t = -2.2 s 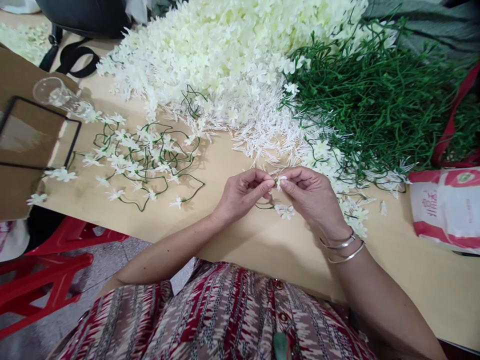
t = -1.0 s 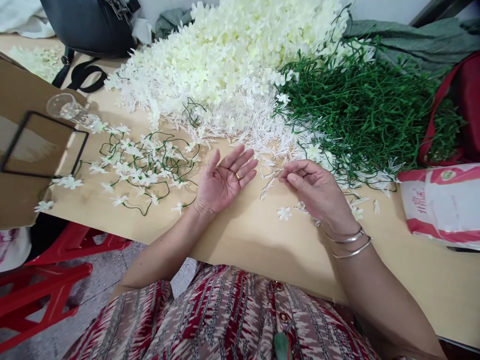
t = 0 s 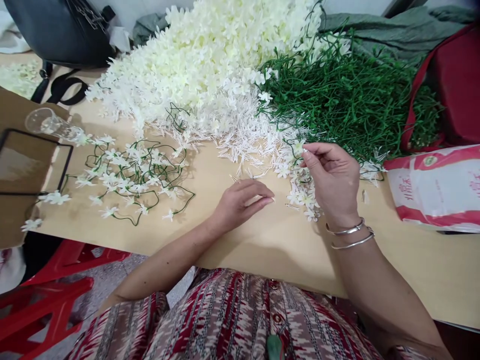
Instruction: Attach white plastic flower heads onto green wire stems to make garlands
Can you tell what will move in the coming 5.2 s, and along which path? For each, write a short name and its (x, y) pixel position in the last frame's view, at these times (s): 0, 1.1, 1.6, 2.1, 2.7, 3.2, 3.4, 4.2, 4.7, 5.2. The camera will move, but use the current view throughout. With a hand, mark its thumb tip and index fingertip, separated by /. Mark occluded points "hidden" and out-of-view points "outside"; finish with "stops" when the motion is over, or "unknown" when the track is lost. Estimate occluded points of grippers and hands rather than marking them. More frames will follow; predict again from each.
bent green wire stem: hidden hidden hidden hidden hidden hidden hidden (240, 144) (260, 184) (268, 172)
white plastic flower head: (272, 199) (262, 183) (265, 181) (266, 177) (329, 147) (313, 150) (315, 149) (299, 155) (289, 168) (280, 172)
left hand: (274, 203)/(273, 202) (263, 185)/(263, 181) (263, 191)/(268, 180) (246, 173)/(243, 161) (281, 138)/(282, 139) (271, 143)/(271, 141) (288, 142)/(280, 138) (259, 146)/(259, 141) (276, 170)/(277, 165) (276, 173)/(281, 171)
right hand: (303, 152)/(303, 147) (263, 182)/(269, 174) (266, 181)/(263, 168) (267, 177)/(268, 178) (322, 148)/(332, 153) (309, 151)/(318, 155) (311, 150)/(320, 154) (296, 156)/(304, 156) (288, 167)/(289, 164) (279, 173)/(280, 173)

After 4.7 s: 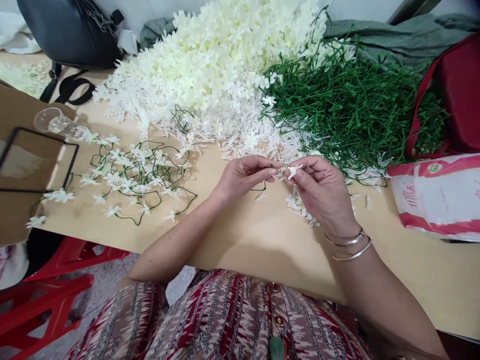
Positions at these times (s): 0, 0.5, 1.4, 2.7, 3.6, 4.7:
bent green wire stem: (263, 187) (271, 175) (265, 180) (265, 179) (268, 215) (268, 215)
white plastic flower head: (292, 172) (283, 176) (275, 180) (276, 180) (276, 187) (276, 187)
left hand: (279, 174)/(280, 169) (279, 177)/(283, 175) (274, 180)/(269, 184) (282, 182)/(277, 183) (261, 176)/(262, 173) (262, 180)/(261, 180)
right hand: (291, 171)/(292, 168) (282, 177)/(283, 176) (270, 180)/(277, 181) (272, 179)/(280, 179) (288, 171)/(289, 178) (275, 213)/(280, 216)

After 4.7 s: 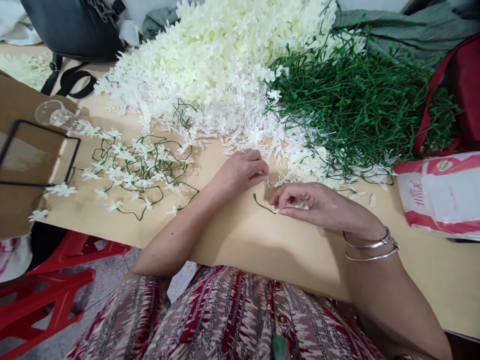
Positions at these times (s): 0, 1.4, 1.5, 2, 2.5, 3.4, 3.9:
white plastic flower head: hidden (278, 147) (280, 147) (280, 149) (282, 155) (286, 159) (291, 161)
left hand: (265, 176)/(264, 176) (278, 144)/(269, 151) (282, 146)/(270, 153) (285, 151)/(277, 150) (290, 150)/(267, 158) (291, 157)/(279, 156) (297, 166)/(282, 163)
right hand: (278, 208)/(283, 212) (294, 163)/(299, 163) (294, 163)/(300, 163) (293, 162)/(298, 164) (291, 165)/(295, 166) (285, 166)/(288, 171) (288, 166)/(292, 171)

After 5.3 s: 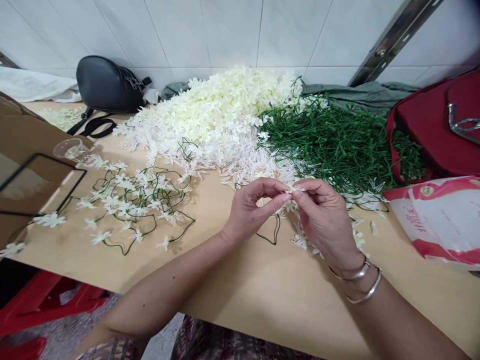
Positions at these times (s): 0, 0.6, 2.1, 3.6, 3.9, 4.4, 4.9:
bent green wire stem: (273, 242) (273, 242) (218, 203) (240, 211) (245, 216) (244, 220) (244, 222)
white plastic flower head: (292, 190) (300, 184) (255, 221) (262, 213) (261, 217) (260, 221) (259, 221)
left hand: (294, 199)/(288, 194) (288, 194)/(284, 189) (231, 201)/(231, 204) (247, 214)/(247, 211) (250, 217)/(251, 216) (254, 223)/(253, 220) (253, 223)/(253, 222)
right hand: (290, 191)/(295, 191) (297, 186)/(303, 187) (252, 220)/(257, 221) (259, 213)/(264, 212) (258, 215)/(262, 215) (256, 219)/(261, 218) (253, 220)/(262, 219)

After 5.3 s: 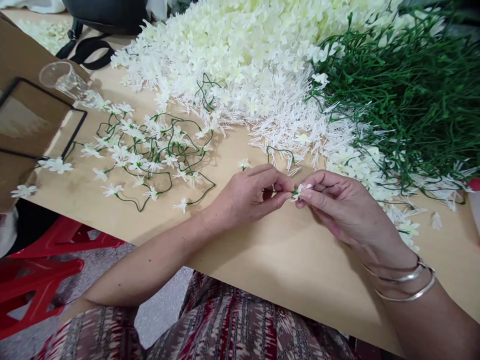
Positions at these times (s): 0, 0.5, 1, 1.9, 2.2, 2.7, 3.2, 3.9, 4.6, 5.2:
bent green wire stem: (279, 194) (279, 193) (278, 192) (282, 189) (283, 190) (273, 187) (275, 185) (277, 186) (275, 191) (272, 194)
white plastic flower head: (245, 164) (245, 164) (245, 163) (248, 161) (248, 163) (251, 162) (246, 159) (246, 158) (249, 157) (256, 158)
right hand: (295, 189)/(302, 193) (292, 192)/(298, 194) (289, 192)/(296, 196) (304, 189)/(315, 185) (296, 192)/(310, 189) (286, 190)/(303, 192) (294, 187)/(311, 186) (292, 188)/(300, 188) (290, 192)/(297, 196) (287, 196)/(293, 204)

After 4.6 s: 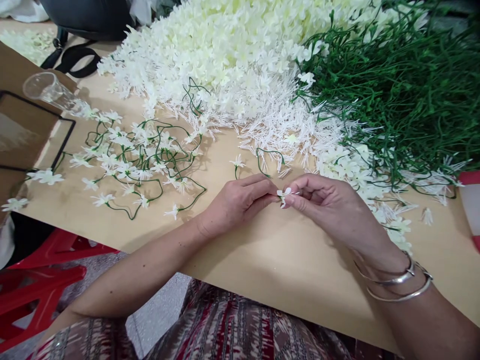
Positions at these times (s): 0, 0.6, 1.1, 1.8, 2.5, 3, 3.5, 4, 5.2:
bent green wire stem: (265, 195) (263, 197) (230, 158) (139, 104) stops
white plastic flower head: (283, 197) (280, 199) (252, 151) hidden hidden hidden hidden hidden hidden
white plastic flower head: hidden hidden hidden hidden (291, 175) (276, 175) (269, 173) (265, 176) (285, 181)
left hand: (277, 198)/(274, 202) (273, 200)/(271, 203) (242, 163)/(242, 154) (268, 182)/(277, 172) (278, 188)/(284, 172) (278, 180)/(266, 179) (266, 174)/(267, 175) (273, 179)/(267, 168) (287, 187)/(295, 181)
right hand: (277, 197)/(285, 200) (276, 200)/(283, 207) (307, 181)/(297, 179) (339, 159)/(340, 160) (311, 173)/(308, 175) (283, 192)/(278, 192) (291, 184)/(276, 183) (300, 181)/(297, 183) (287, 187)/(298, 184)

